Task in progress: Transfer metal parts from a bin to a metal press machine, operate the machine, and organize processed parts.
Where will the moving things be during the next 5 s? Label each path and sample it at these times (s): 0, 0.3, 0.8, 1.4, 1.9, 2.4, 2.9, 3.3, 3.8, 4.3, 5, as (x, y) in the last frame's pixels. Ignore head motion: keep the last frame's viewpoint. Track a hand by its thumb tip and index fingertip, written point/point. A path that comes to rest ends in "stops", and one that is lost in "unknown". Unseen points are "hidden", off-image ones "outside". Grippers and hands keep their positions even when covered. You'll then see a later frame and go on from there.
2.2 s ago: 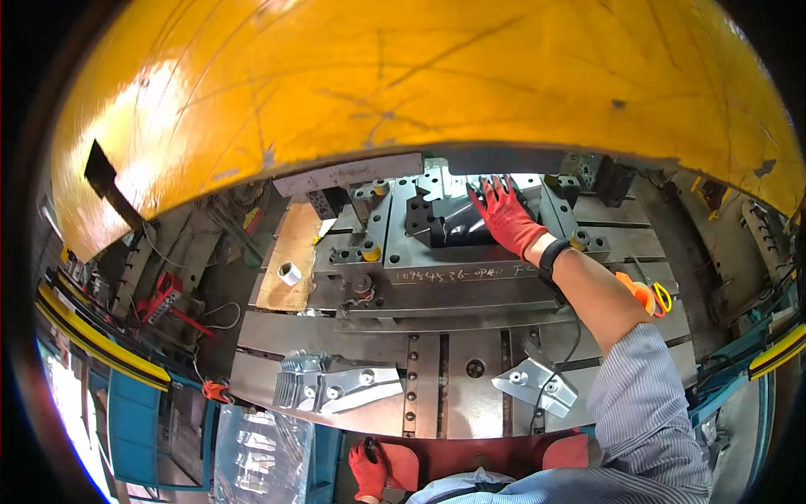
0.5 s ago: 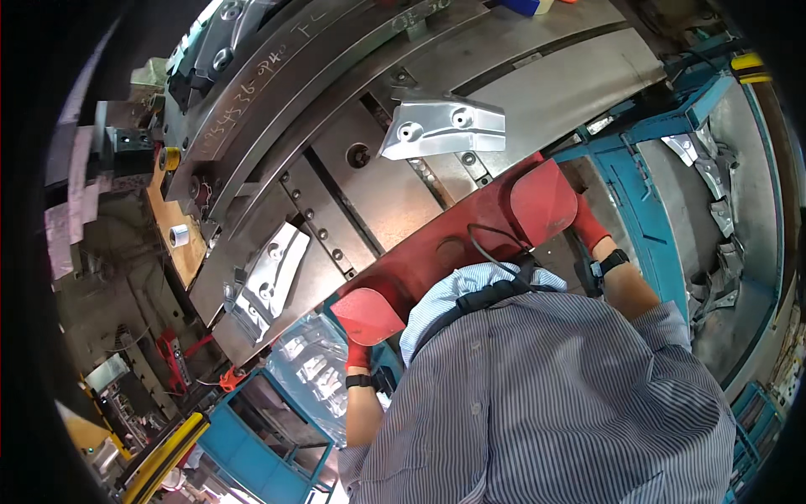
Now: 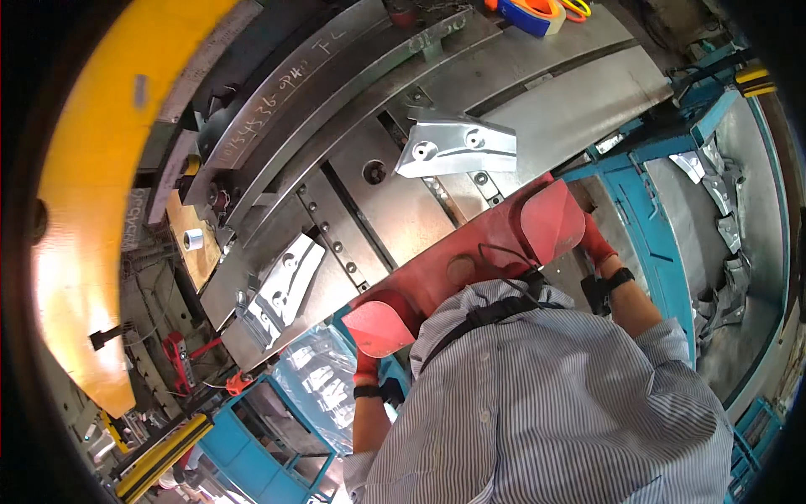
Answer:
stamped metal bracket: (258, 34) (258, 34) (258, 34) (260, 30) (219, 54) (292, 270) (299, 271) (293, 285) stops
stamped metal bracket: (458, 146) (458, 146) (453, 149) (447, 156) (447, 152) (447, 151) (451, 152) (447, 151) (440, 156) (441, 166) (440, 137)
left hand: (379, 337)/(381, 330) (355, 326)/(353, 322) (242, 192)/(234, 195) (224, 75)/(212, 95) (194, 104)/(190, 108) (260, 271)/(255, 275) (342, 224)/(309, 211) (336, 235)/(303, 223) (361, 226)/(325, 203) (424, 178)/(409, 164) (367, 285)/(351, 271)
right hand: (564, 226)/(564, 204) (581, 207)/(582, 194) (481, 171)/(483, 111) (469, 181)/(471, 119) (475, 173)/(474, 111) (476, 172)/(467, 111) (481, 172)/(472, 110) (470, 176)/(471, 112) (465, 182)/(461, 116) (470, 188)/(458, 124) (479, 162)/(459, 83)

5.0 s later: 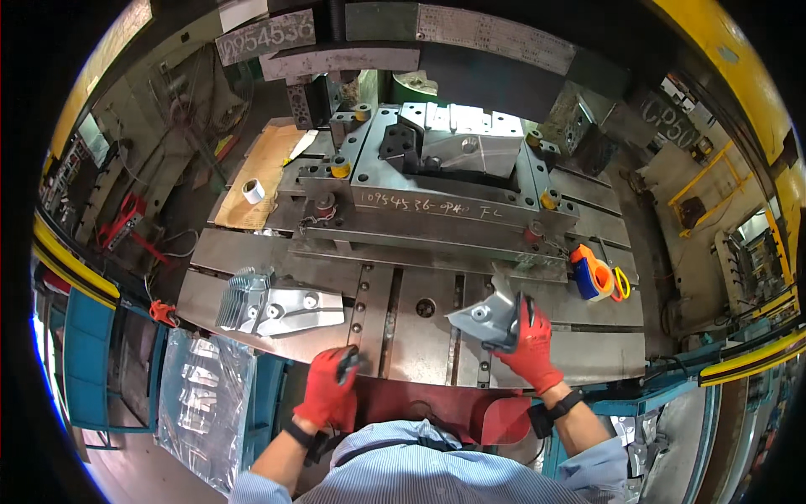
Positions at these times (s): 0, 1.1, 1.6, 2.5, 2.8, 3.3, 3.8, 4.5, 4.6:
stamped metal bracket: (490, 320) (443, 160) (465, 155) (465, 155) (465, 155) (465, 155) (465, 155) (477, 152) (476, 150)
left hand: (362, 368)/(359, 349) (320, 388)/(314, 380) (307, 390)/(309, 386) (325, 403)/(323, 389) (328, 406)/(324, 390) (330, 402)/(324, 383) (311, 432)/(313, 435) (304, 445)/(307, 446) (303, 443)/(306, 445)
right hand: (497, 352)/(529, 299) (457, 164)/(454, 129) (521, 301)/(545, 269) (520, 420)/(511, 416) (516, 424)/(515, 413) (522, 422)/(520, 414) (528, 325)/(545, 305) (441, 147)/(461, 143) (443, 145)/(461, 141)

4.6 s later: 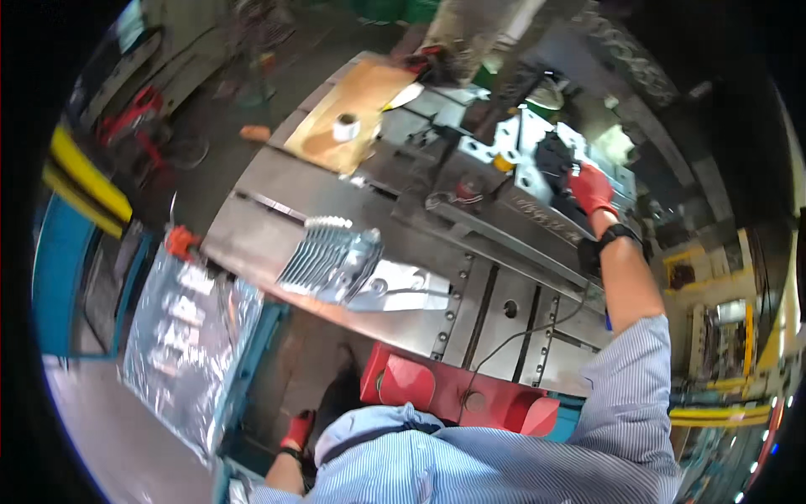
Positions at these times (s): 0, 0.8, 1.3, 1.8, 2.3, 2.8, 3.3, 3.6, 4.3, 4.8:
stamped metal bracket: (602, 189) (448, 279) (393, 285) (398, 285) hidden hidden hidden hidden hidden hidden
nested stack of metal brackets: (334, 261) (334, 261) (333, 262) (340, 264) (344, 262) (357, 265) (377, 337) (398, 379) (446, 482) outside
left hand: (319, 412)/(319, 413) (264, 301)/(261, 290) (311, 244)/(308, 252) (315, 227)/(326, 247) (319, 231)/(334, 245) (340, 238)/(354, 259) (354, 305)/(369, 323) (379, 346)/(377, 357) (446, 403)/(438, 392) (454, 499)/(453, 492)
right hand: (578, 171)/(588, 172) (458, 268)/(475, 255) (412, 277)/(411, 270) (416, 305)/(427, 256) (387, 290)/(395, 243) (384, 287)/(392, 237) (431, 356)/(422, 303) (440, 412)/(431, 362) outside/(442, 478) outside

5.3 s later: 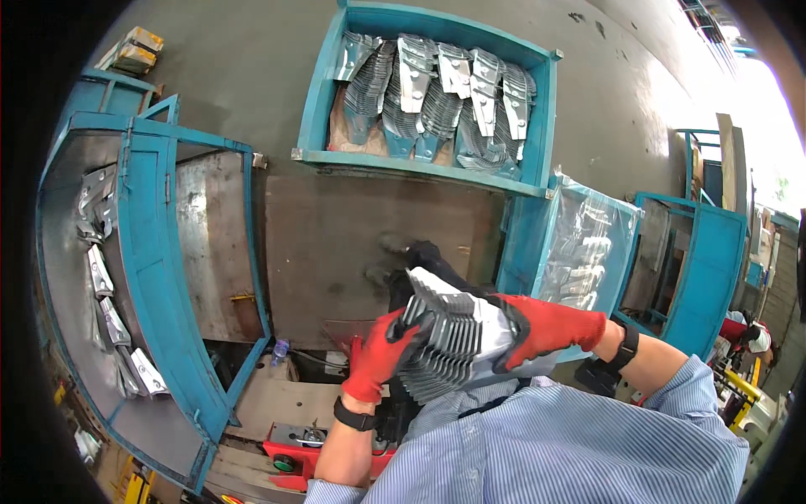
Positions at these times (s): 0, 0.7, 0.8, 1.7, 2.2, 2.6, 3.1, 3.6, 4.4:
nested stack of metal brackets: (456, 338) (477, 202) (491, 169) (437, 125) (423, 136) (424, 142) (426, 142) (421, 145) (398, 131)
left hand: (421, 327)/(417, 309) (418, 229)/(419, 213) (437, 207)/(437, 188) (365, 282)/(372, 285) (357, 282)/(363, 287) (367, 261)/(370, 270) (365, 261)/(371, 268) (352, 291)/(355, 296) (437, 301)/(428, 306)
right hand: (510, 368)/(483, 308) (529, 272)/(506, 210) (538, 249)/(517, 188) (466, 155)/(471, 128) (449, 157)/(447, 133) (450, 162)/(445, 143) (456, 162)/(459, 141) (421, 145)/(429, 128) (462, 249)/(447, 246)

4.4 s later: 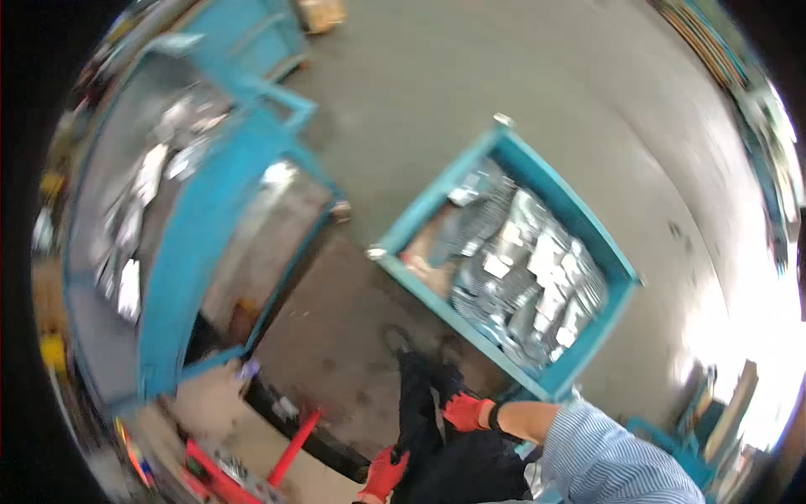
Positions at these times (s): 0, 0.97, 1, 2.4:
left hand: (413, 455)/(403, 450) (215, 417)/(215, 409) (208, 419)/(205, 410) (113, 387)/(105, 389)
right hand: (459, 424)/(449, 413) (358, 374)/(360, 362) (346, 374)/(347, 359) (243, 204)/(269, 188)

